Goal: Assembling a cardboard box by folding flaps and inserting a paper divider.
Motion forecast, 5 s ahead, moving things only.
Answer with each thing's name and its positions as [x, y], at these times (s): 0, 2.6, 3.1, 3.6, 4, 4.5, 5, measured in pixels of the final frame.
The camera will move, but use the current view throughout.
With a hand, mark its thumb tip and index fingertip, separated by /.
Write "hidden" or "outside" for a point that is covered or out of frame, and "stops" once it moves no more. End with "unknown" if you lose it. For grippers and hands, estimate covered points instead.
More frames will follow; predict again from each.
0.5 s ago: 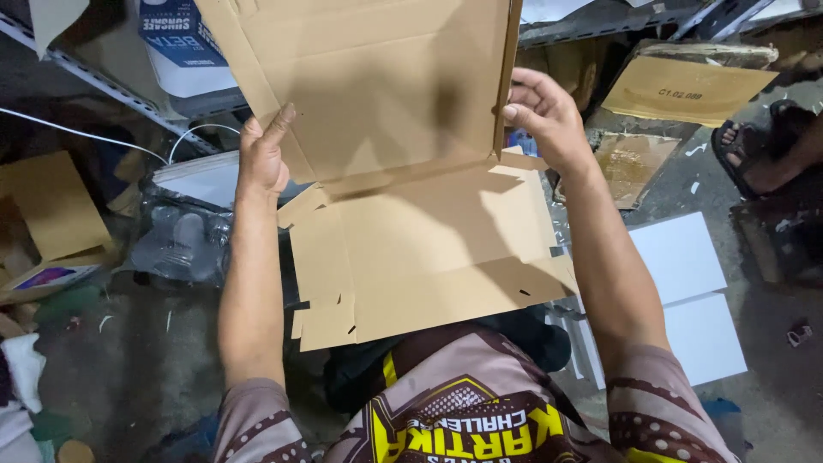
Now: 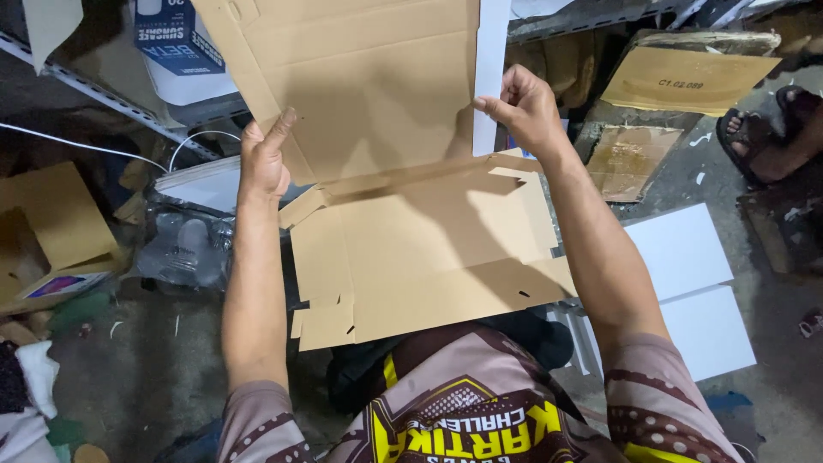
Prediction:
brown die-cut cardboard box blank: [399, 180] [409, 181] [407, 183] [411, 181] stops
right hand: [477, 101]/[507, 103] [481, 123]/[496, 119] [478, 123]/[499, 131] [547, 38]/[549, 22] outside/[570, 28] [538, 11]/[538, 14] outside/[542, 4]

